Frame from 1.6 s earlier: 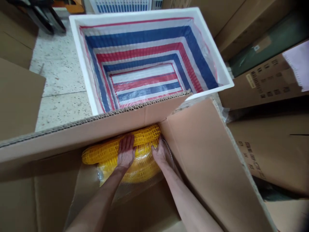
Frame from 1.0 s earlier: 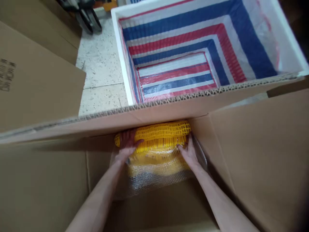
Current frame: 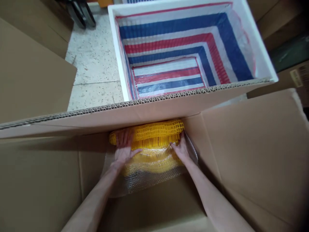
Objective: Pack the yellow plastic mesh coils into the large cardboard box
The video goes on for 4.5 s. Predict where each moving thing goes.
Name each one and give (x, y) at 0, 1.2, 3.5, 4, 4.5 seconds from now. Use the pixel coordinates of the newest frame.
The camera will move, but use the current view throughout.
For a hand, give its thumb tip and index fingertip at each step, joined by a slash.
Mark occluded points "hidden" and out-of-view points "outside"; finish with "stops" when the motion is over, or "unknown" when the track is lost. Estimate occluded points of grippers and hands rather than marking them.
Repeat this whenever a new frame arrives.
left hand: (141, 149)/(134, 131) (157, 144)/(161, 132) unknown
right hand: (171, 143)/(182, 131) (172, 143)/(182, 130) outside outside outside

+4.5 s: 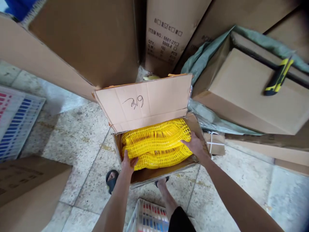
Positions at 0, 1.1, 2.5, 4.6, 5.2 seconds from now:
left hand: (127, 150)/(130, 151) (132, 146)/(133, 146) (128, 153)/(131, 150) unknown
right hand: (183, 140)/(188, 133) (179, 139)/(185, 134) (186, 147)/(194, 139) unknown

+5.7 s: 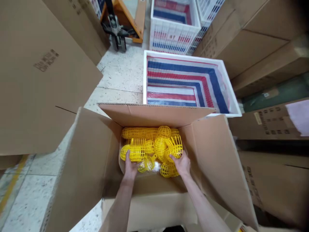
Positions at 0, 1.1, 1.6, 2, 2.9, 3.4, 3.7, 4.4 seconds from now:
long stack of yellow mesh strainers: (152, 151) (148, 151) stops
left hand: (130, 151)/(133, 150) (124, 149)/(129, 150) (124, 150)/(129, 151) (123, 151)/(129, 151) (122, 152)/(128, 151) (125, 147)/(130, 148) (138, 158)/(136, 154) (146, 158)/(146, 146)
right hand: (173, 155)/(177, 155) (140, 158)/(147, 156) (144, 168)/(149, 161) (145, 158)/(151, 157) (137, 155)/(140, 153) unknown

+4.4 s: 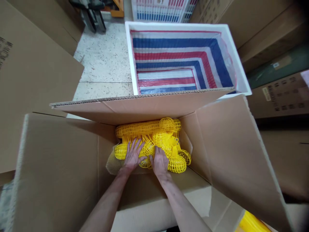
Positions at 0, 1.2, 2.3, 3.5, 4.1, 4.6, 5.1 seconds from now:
left hand: (146, 156)/(144, 143) (149, 155)/(152, 145) (154, 155)/(150, 138) (155, 154)/(154, 141) (155, 156)/(153, 142) (152, 155)/(150, 144) (163, 153)/(169, 143)
right hand: (152, 155)/(155, 147) (158, 151)/(156, 148) (155, 153)/(148, 143) (170, 151)/(175, 141) (169, 150)/(171, 143) (164, 148)/(166, 138) unknown

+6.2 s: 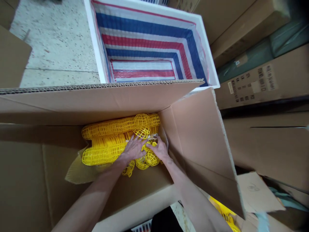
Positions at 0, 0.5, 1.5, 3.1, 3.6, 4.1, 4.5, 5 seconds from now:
yellow mesh strainer: (141, 124) (141, 124) (141, 124) (141, 124) (141, 124) (140, 122) (154, 130) (146, 178)
right hand: (149, 143)/(154, 137) (156, 145)/(158, 145) (148, 138)/(150, 135) unknown

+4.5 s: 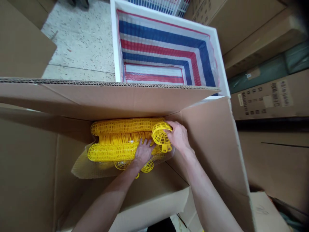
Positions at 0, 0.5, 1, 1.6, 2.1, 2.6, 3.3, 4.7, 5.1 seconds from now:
yellow mesh strainer: (162, 134) (153, 179) (141, 212) (145, 198) (166, 143) (164, 143) (163, 143) hidden hidden
right hand: (165, 131)/(162, 121) (158, 177)/(143, 172) (149, 205)/(137, 198) (135, 215)/(139, 205) (163, 144)/(164, 141) (161, 145)/(162, 141) (163, 158)/(164, 148) unknown

